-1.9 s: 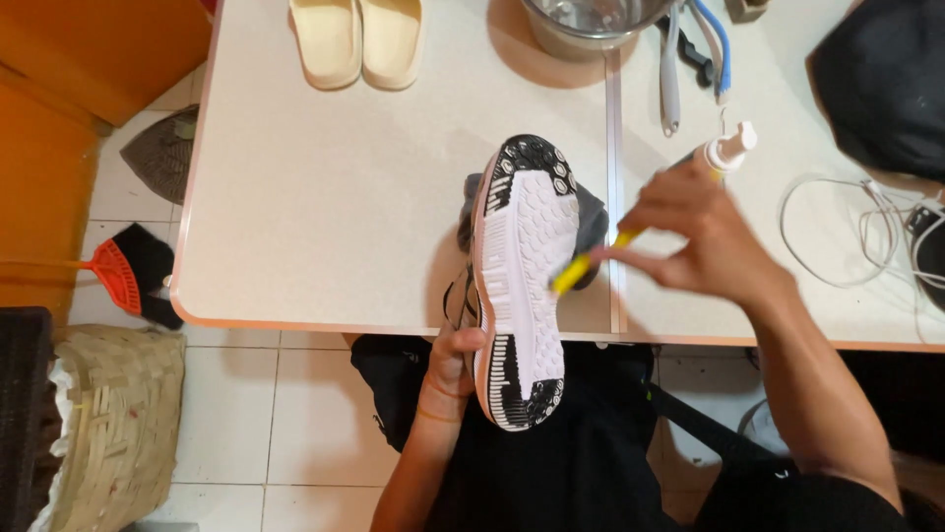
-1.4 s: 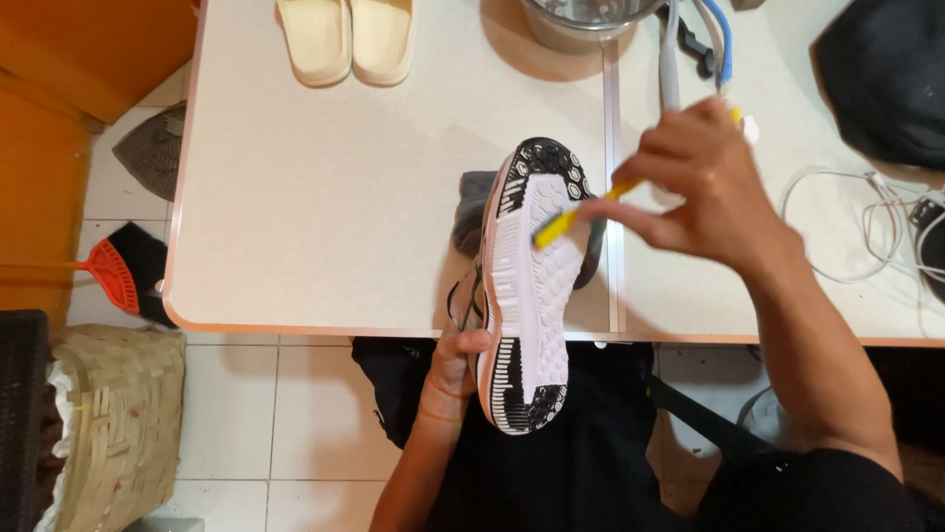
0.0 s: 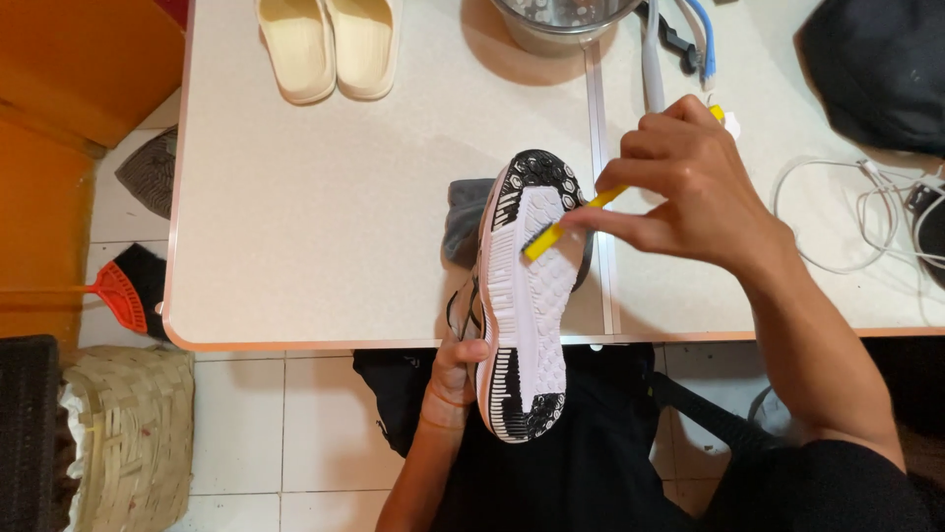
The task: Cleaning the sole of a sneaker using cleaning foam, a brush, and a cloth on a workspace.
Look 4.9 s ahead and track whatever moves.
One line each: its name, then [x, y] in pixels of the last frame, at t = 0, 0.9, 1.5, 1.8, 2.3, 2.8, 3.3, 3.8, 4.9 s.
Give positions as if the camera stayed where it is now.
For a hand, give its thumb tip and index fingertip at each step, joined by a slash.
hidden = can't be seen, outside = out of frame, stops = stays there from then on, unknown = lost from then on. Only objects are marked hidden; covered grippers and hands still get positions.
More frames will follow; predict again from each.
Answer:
sneaker with white and black sole: [527, 294] [507, 286] [519, 285] [518, 283] [516, 287] [510, 280] [502, 276] [507, 283] [517, 291]
yellow cleaning brush: [616, 191] [629, 204] [594, 256] [585, 211] [606, 179] [627, 196] [612, 207] [568, 217] [579, 226]
left hand: [488, 344]/[500, 277] [474, 345]/[515, 266] [479, 341]/[515, 248] [481, 338]/[501, 229] [480, 338]/[501, 246] [476, 338]/[504, 263] [485, 336]/[490, 254] [477, 341]/[492, 246] [491, 345]/[503, 249]
right hand: [563, 226]/[605, 199] [590, 233]/[614, 218] [562, 300]/[582, 272] [556, 253]/[570, 228] [559, 219]/[601, 190] [582, 214]/[617, 206] [572, 225]/[600, 220] [541, 273]/[554, 233] [558, 280]/[571, 233]

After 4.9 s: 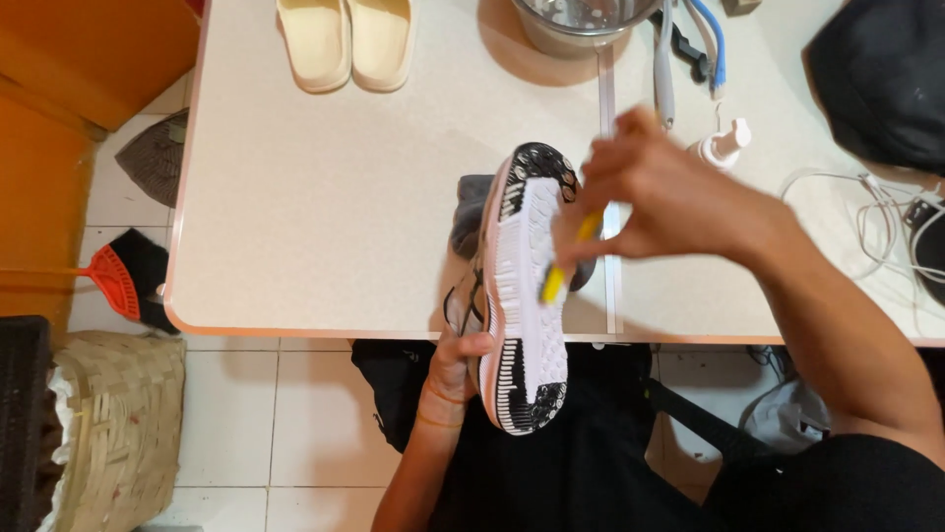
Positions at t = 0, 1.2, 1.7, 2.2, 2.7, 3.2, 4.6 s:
yellow cleaning brush: [589, 225] [617, 215] [619, 172] [577, 191] [583, 227] [604, 260] [596, 248]
left hand: [498, 340]/[510, 246] [479, 340]/[516, 266] [483, 336]/[498, 277] [483, 342]/[520, 261] [492, 341]/[511, 232] [483, 339]/[533, 263] [481, 346]/[518, 246]
right hand: [566, 277]/[580, 231] [587, 257]/[615, 229] [568, 212]/[622, 177] [536, 247]/[584, 205] [554, 288]/[588, 240] [570, 309]/[610, 272] [566, 300]/[591, 265]

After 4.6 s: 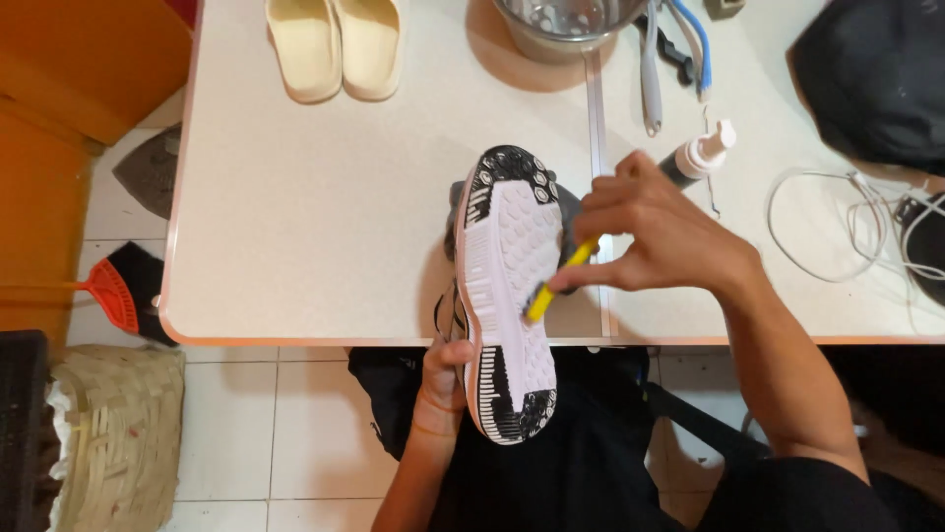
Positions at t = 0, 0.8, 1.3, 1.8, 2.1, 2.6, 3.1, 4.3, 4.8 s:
sneaker with white and black sole: [508, 293] [499, 283] [494, 284] [445, 290] [413, 305] [425, 289] [426, 286] [450, 264] [450, 257]
yellow cleaning brush: [586, 248] [558, 196] [586, 187] outside outside outside [659, 17] [514, 279] [561, 305]
grey cloth: [570, 225] [570, 225] [570, 225] [570, 225] [570, 225] [570, 225] [570, 225] [507, 230] [500, 221]
left hand: [473, 349]/[510, 247] [471, 353]/[493, 248] [465, 339]/[478, 257] [424, 351]/[430, 277] [393, 362]/[376, 292] [406, 348]/[405, 277] [405, 343]/[430, 284] [446, 306]/[431, 242] [455, 296]/[438, 231]
right hand: [557, 301]/[582, 266] [524, 246]/[564, 204] [545, 252]/[587, 214] outside outside outside [674, 43]/[641, 8] [495, 282]/[490, 282] [526, 272]/[511, 273]

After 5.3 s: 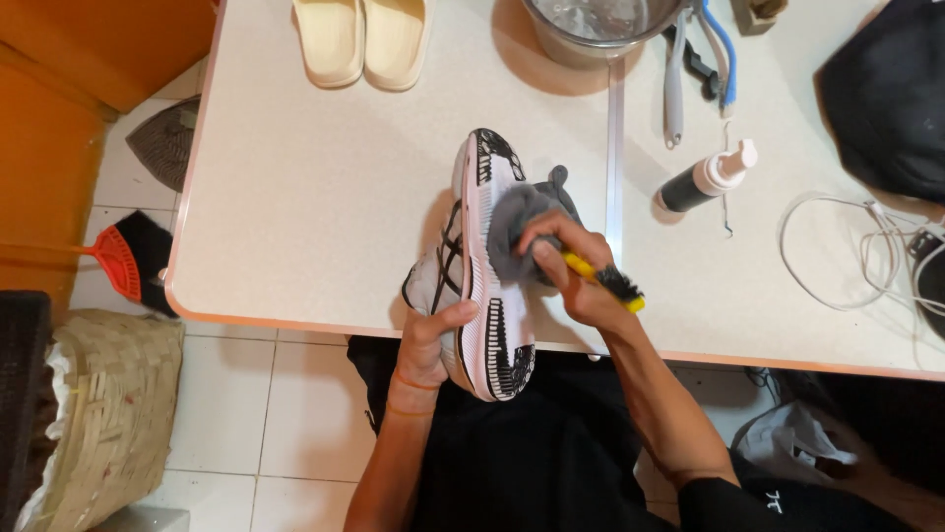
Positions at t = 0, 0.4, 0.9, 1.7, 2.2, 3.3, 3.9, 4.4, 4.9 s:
sneaker with white and black sole: [478, 267] [503, 274] [476, 269] [466, 275] [457, 284] [446, 236] [439, 221] [402, 245] [458, 283]
yellow cleaning brush: [585, 269] [653, 198] [663, 238] [610, 313] [621, 323] [582, 383] [623, 333] [577, 228] [584, 219]
grey cloth: [526, 231] [567, 226] [570, 233] [548, 245] [549, 260] [536, 272] [545, 268] [551, 274] [576, 233]
left hand: [481, 297]/[472, 240] [490, 313]/[483, 247] [455, 317]/[453, 249] [460, 333]/[442, 225] [440, 335]/[433, 260] [438, 304]/[422, 227] [443, 291]/[416, 219] [398, 337]/[405, 269] [443, 369]/[466, 293]
right hand: [535, 241]/[522, 249] [556, 229]/[566, 183] [582, 213]/[579, 207] [528, 280]/[525, 280] [525, 287]/[522, 283] [502, 346]/[497, 348] [530, 317]/[522, 317] [541, 221]/[550, 184] [590, 216]/[589, 187]

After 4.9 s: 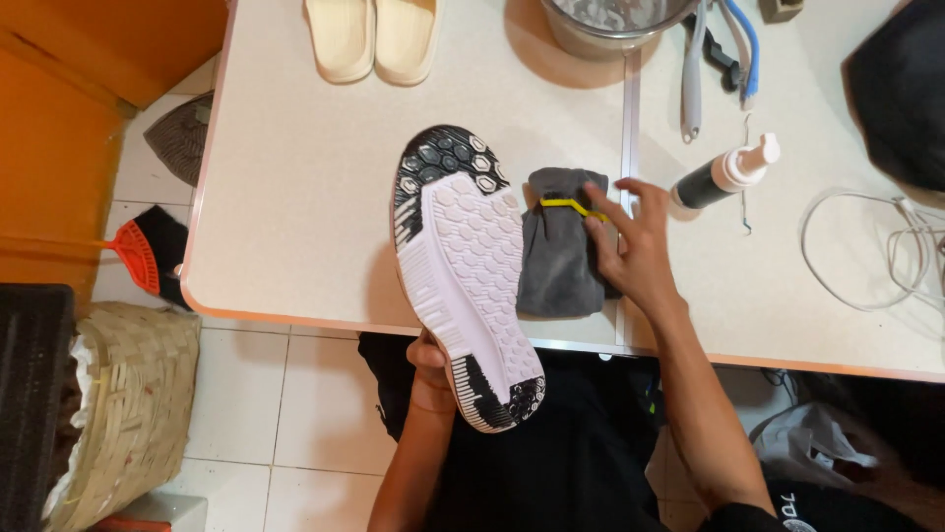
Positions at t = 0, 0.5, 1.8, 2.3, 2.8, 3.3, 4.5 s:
sneaker with white and black sole: [465, 278] [514, 292] [534, 304] [511, 303] [498, 283] [539, 280] [513, 343]
yellow cleaning brush: [594, 214] [602, 211] [602, 211] [602, 211] [602, 211] [602, 211] [564, 299]
black foam pump bottle: [722, 176] [743, 181] [619, 263] [734, 158] [720, 146] stops
left hand: [449, 364]/[473, 288] [481, 353]/[503, 290] [506, 365]/[514, 296] [480, 357]/[497, 289] [482, 350]/[489, 284] [456, 337]/[451, 303] [498, 401]/[479, 267]
right hand: [600, 211]/[600, 182] [722, 146]/[797, 142] [609, 273]/[590, 248] [693, 154]/[754, 102] [616, 247]/[635, 215] [573, 345]/[568, 272] [568, 289]/[553, 290]

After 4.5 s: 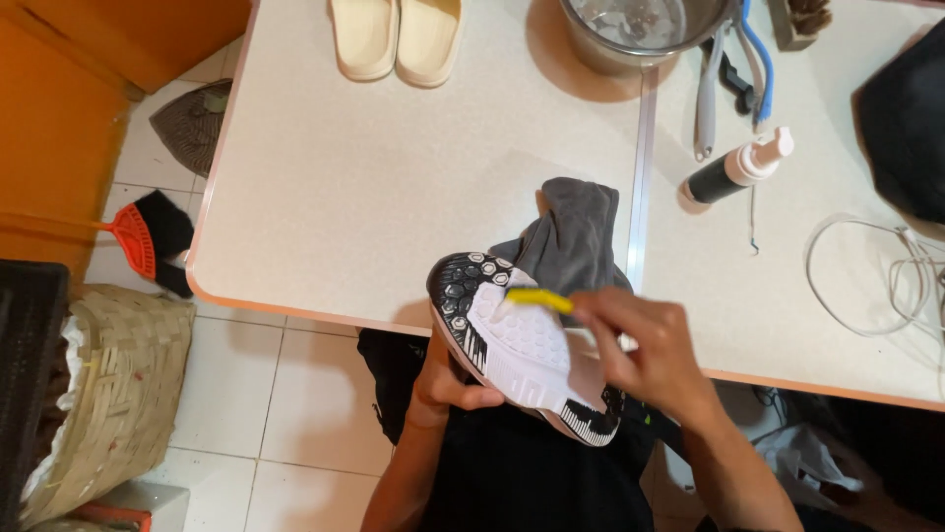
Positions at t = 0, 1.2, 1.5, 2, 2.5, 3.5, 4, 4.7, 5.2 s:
sneaker with white and black sole: [523, 350] [531, 354] [520, 339] [532, 352] [537, 365] [531, 346] [530, 351] [539, 349] [540, 345]
yellow cleaning brush: [579, 309] [599, 260] [575, 203] [573, 232] [595, 263] [645, 224] [635, 266] [628, 267] [614, 191]
left hand: [505, 407]/[492, 272] [485, 375]/[491, 272] [480, 350]/[497, 256] [492, 324]/[532, 250] [504, 329]/[546, 262] [490, 312]/[525, 229] [472, 298]/[502, 236] [491, 304]/[531, 235] [496, 324]/[540, 259]
right hand: [581, 299]/[566, 298] [577, 253]/[590, 268] [532, 257]/[556, 243] [543, 281]/[564, 264] [563, 289]/[583, 271] [581, 292]/[607, 278] [594, 290]/[613, 279] [581, 299]/[602, 283] [553, 281]/[594, 267]

